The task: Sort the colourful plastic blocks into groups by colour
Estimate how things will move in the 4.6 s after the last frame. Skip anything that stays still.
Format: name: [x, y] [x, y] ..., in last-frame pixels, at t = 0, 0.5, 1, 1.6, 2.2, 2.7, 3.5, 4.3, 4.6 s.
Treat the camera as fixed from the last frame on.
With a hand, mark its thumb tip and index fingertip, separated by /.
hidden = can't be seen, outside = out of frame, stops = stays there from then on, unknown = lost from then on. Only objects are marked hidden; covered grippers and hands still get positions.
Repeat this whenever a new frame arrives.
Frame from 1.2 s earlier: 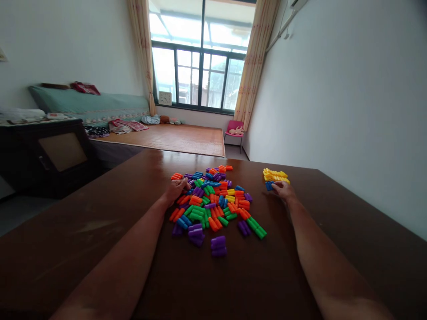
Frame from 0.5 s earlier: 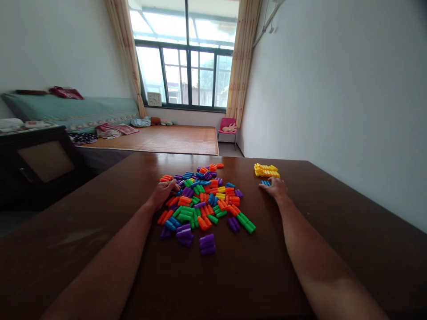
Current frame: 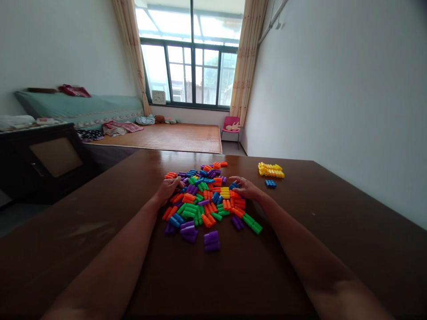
blue plastic block: [270, 184] [263, 182] [257, 181] [258, 179] [256, 180] [238, 186] stops
blue plastic block: [234, 186] [251, 185] hidden hidden hidden hidden hidden hidden hidden
right hand: [231, 190]/[229, 182] [257, 175]/[261, 182] [254, 183]/[259, 182] [256, 180]/[258, 176] [254, 181]/[256, 179] [205, 205]/[198, 199] [234, 189]/[233, 188] [217, 199]/[215, 193] [216, 191]/[218, 190]

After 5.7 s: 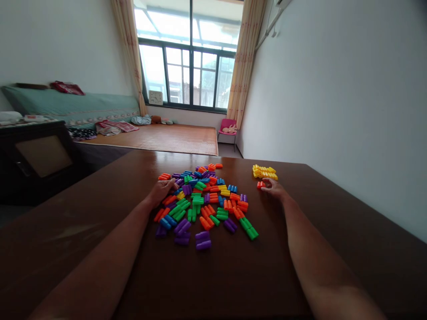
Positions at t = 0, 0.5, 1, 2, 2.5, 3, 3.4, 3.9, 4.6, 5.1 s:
orange plastic block: hidden hidden [212, 181] [270, 184] [266, 182] [262, 180] stops
right hand: [262, 188]/[262, 180] [261, 179]/[258, 173] [214, 183]/[212, 179] [273, 187]/[273, 181] unknown

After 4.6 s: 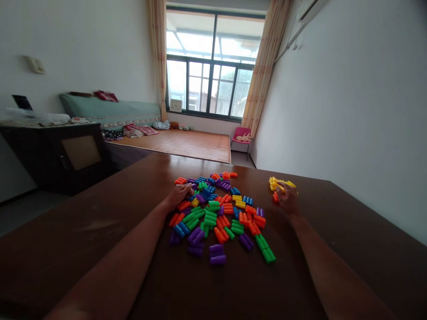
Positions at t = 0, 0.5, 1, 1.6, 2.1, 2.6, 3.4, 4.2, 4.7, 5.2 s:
orange plastic block: hidden hidden hidden hidden [218, 182] [268, 183] [298, 205] [287, 200] stops
right hand: [278, 188]/[277, 183] [230, 179]/[227, 180] [212, 175]/[215, 177] [251, 203]/[254, 209] [218, 183]/[217, 179] [270, 178]/[271, 183] [293, 209]/[292, 203] [290, 203]/[289, 200] [295, 195]/[294, 188] [215, 189]/[211, 180]

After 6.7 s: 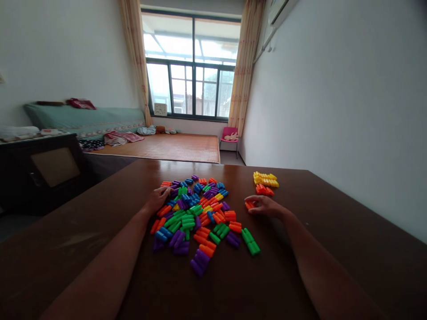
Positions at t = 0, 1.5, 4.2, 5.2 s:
orange plastic block: [250, 205] [269, 190] [261, 191] hidden
orange plastic block: hidden hidden [207, 193] [263, 197]
right hand: [251, 210]/[247, 201] [274, 185]/[276, 178] [207, 199]/[205, 191] [266, 201]/[266, 198]

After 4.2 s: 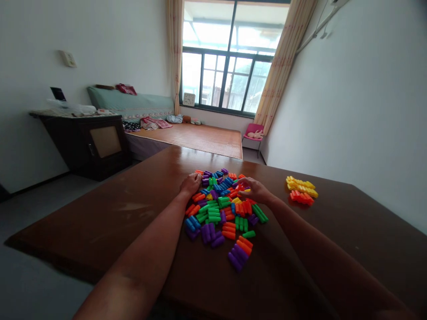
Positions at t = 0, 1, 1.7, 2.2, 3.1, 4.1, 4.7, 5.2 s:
orange plastic block: [242, 188] [301, 204] stops
orange plastic block: hidden hidden [249, 206] [276, 205] [303, 199] [300, 200] stops
orange plastic block: hidden hidden hidden hidden [250, 199] [241, 206] [306, 194] [312, 208]
right hand: [240, 194]/[239, 186] [302, 208]/[303, 205] [249, 212]/[245, 201] [286, 205]/[278, 203] [304, 205]/[301, 196] [247, 213]/[241, 202] [300, 197]/[300, 192] [315, 211]/[318, 205]

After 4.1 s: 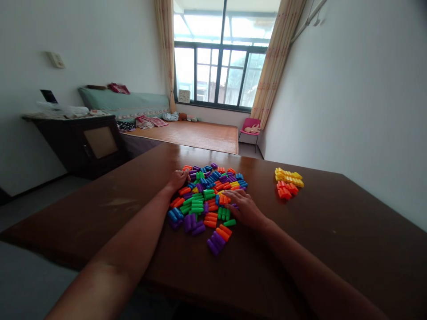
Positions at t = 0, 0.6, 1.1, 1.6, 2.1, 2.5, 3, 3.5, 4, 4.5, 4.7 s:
orange plastic block: [225, 198] [288, 185] [295, 197] stops
orange plastic block: hidden [235, 191] [235, 191] [235, 191] [235, 191] [239, 183] [263, 199] [306, 186] [295, 192] stops
right hand: [228, 205]/[223, 194] [281, 187]/[283, 183] [297, 200]/[301, 195] [268, 186]/[271, 194] [247, 191]/[245, 187] [242, 183]/[245, 182] [266, 204]/[265, 193] [302, 192]/[304, 183] [295, 198]/[294, 189] [289, 187]/[289, 188] [247, 214]/[247, 203]

